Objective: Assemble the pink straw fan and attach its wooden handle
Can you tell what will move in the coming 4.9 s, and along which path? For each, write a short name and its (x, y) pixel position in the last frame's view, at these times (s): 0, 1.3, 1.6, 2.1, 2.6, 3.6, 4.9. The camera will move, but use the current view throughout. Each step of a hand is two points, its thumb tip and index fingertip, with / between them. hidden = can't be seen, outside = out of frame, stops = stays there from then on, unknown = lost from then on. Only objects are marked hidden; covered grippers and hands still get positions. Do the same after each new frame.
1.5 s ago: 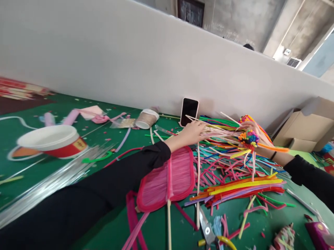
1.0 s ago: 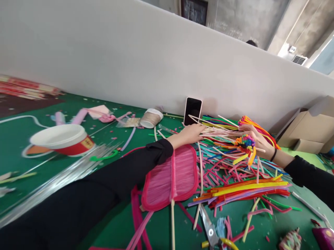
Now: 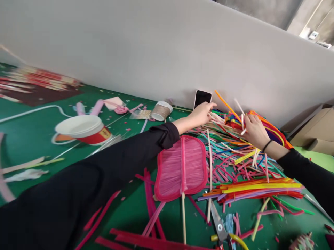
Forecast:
pink fan with wooden handle: (182, 167) (182, 167) (182, 167) (182, 167) (182, 167) (182, 167) (208, 146)
long pink pipe cleaner: hidden hidden hidden (299, 134) (219, 249) (221, 201) (169, 227)
cream pipe cleaner: hidden hidden (250, 126) hidden (184, 162) (177, 188) (205, 164)
orange and purple pipe cleaner bundle: (264, 131) (249, 125) (255, 127) (268, 138) stops
yellow, red and lilac pipe cleaner bundle: (257, 190) (245, 134) (271, 149) outside stops
left hand: (208, 116)/(217, 107) (226, 156)/(235, 142) (238, 129)/(240, 114) (240, 142)/(244, 132) (203, 226)/(202, 225) (198, 231)/(192, 241) (193, 182)/(190, 183)
right hand: (236, 131)/(239, 120) (262, 142)/(257, 128) (262, 138)/(261, 126) (253, 155)/(254, 155) (253, 160)/(252, 160) unknown

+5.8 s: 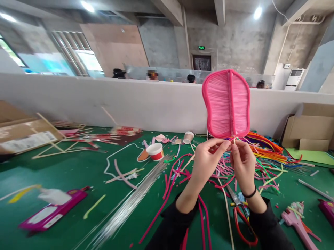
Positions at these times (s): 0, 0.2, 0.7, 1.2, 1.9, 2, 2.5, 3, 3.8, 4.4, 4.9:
pink fan with wooden handle: (228, 104) (223, 96) (230, 97) (231, 94) (208, 105) (208, 105) (210, 102) (209, 104) (231, 105) (235, 103) (212, 92)
long pink pipe cleaner: (180, 174) (180, 176) (179, 173) (173, 174) (164, 172) (163, 172) (160, 172) (163, 176) (189, 181) (195, 174) hidden
left hand: (230, 141)/(231, 143) (226, 140)/(227, 142) (230, 146)/(229, 149) (231, 149)/(232, 150) (216, 148)/(218, 151) (217, 147)/(218, 150) (217, 146)/(218, 147) (220, 145)/(220, 148) (230, 143)/(229, 151) (236, 143)/(230, 151) (218, 135)/(216, 129)
right hand: (234, 145)/(231, 144) (229, 147)/(227, 146) (240, 143)/(235, 151) (240, 143)/(236, 154) (226, 145)/(224, 156) (227, 146)/(223, 157) (222, 150)/(220, 147) (223, 148)/(223, 146) (235, 141)/(236, 147) (240, 141)/(239, 149) (230, 149)/(228, 150)

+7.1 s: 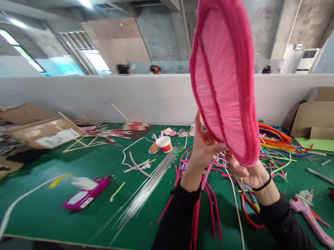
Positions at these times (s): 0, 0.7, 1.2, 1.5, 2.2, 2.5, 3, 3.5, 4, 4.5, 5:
pink fan with wooden handle: (224, 80) (231, 89) (249, 114) (253, 110) (240, 111) (214, 111) (209, 115) (214, 113) (228, 121) (243, 160) (232, 159)
long pink pipe cleaner: (209, 170) (206, 174) (228, 133) (234, 135) (221, 183) (229, 199) (233, 200) (284, 129) (279, 136) (269, 136) (258, 133)
left hand: (230, 142)/(205, 108) (237, 140)/(213, 112) (232, 136)/(231, 141) (229, 135)/(232, 146) (241, 139)/(222, 114) (214, 123)/(212, 120) (206, 122)/(204, 120) (220, 129)/(216, 115) (231, 138)/(226, 118) (234, 135)/(233, 148) (235, 138)/(231, 146)
right hand: (232, 149)/(228, 157) (234, 146)/(232, 137) (247, 127)/(243, 133) (255, 126)/(250, 134) (236, 141)/(236, 141) (230, 147)/(232, 133) (243, 213)/(241, 202) (313, 132)/(307, 134) (286, 124)/(275, 136) (266, 130)/(260, 144) (251, 129)/(250, 140)

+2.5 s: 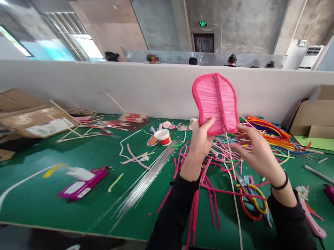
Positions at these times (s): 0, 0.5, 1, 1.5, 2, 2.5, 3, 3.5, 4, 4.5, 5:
pink fan with wooden handle: (216, 104) (211, 109) (217, 106) (232, 116) (245, 155) (233, 154) (231, 144) (230, 144) (232, 145) (234, 144) (237, 141)
long pink pipe cleaner: (230, 193) (231, 194) (288, 126) (283, 133) (272, 132) (260, 130) (255, 132) (254, 140) (249, 137) (245, 134) (249, 134)
left hand: (217, 117)/(214, 114) (207, 116)/(206, 114) (222, 123)/(219, 109) (234, 133)/(228, 112) (237, 130)/(234, 143) (236, 134)/(232, 141) (231, 135)/(232, 129) (231, 137)/(230, 131) (232, 134)/(232, 134) (232, 134)/(237, 132) (241, 138)/(242, 133)
right hand: (232, 142)/(234, 128) (241, 206)/(239, 196) (319, 129)/(312, 132) (292, 121)/(278, 132) (271, 126)/(262, 140) (253, 125)/(251, 136) (249, 130)/(251, 135) (287, 211)/(278, 206) (255, 151)/(246, 140) (238, 133)/(237, 134) (246, 133)/(241, 132)

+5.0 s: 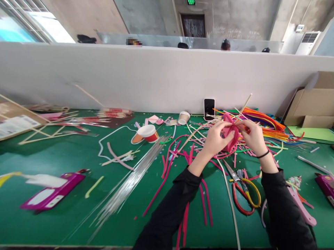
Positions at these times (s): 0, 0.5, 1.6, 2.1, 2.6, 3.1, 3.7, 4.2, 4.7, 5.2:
pink fan with wooden handle: (230, 135) (229, 130) (223, 132) (222, 131) (225, 134) (225, 147) (231, 145) (229, 144) (230, 146) (231, 146)
long pink pipe cleaner: (243, 128) (240, 128) (232, 125) (228, 121) (262, 120) (277, 126) (239, 127) (234, 126) stops
left hand: (234, 132)/(234, 126) (229, 132)/(234, 123) (224, 124)/(224, 122) (222, 124)/(223, 121) (224, 126)/(224, 123) (231, 140)/(230, 138) (230, 137)/(231, 136) (227, 132)/(226, 129) stops
right hand: (239, 126)/(234, 126) (237, 127)/(234, 127) (228, 127)/(225, 122) (229, 121)/(224, 123) (228, 122)/(225, 126) (237, 134)/(232, 137) (233, 131)/(232, 133) (229, 129)/(231, 133) (229, 128)/(226, 128) (232, 125)/(227, 128)

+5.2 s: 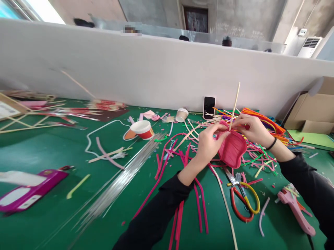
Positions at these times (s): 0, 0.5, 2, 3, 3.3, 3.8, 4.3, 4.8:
pink fan with wooden handle: (232, 149) (231, 149) (220, 159) (227, 151) (227, 152) (225, 151) (222, 165) (224, 166)
long pink pipe cleaner: (239, 128) (237, 128) (238, 137) (229, 138) (227, 134) (226, 134) (227, 136) (232, 138)
left hand: (230, 132)/(228, 130) (230, 132)/(229, 131) (227, 142)/(227, 143) (225, 139)/(224, 134) (223, 134)/(222, 135) (223, 132)/(223, 135) (224, 133)/(226, 136) (229, 141)/(231, 136)
right hand: (235, 127)/(229, 129) (233, 130)/(228, 130) (231, 139)/(228, 141) (226, 137)/(226, 141) (225, 133)/(226, 140) (223, 134)/(225, 138) (224, 136)/(224, 137) (231, 139)/(228, 140)

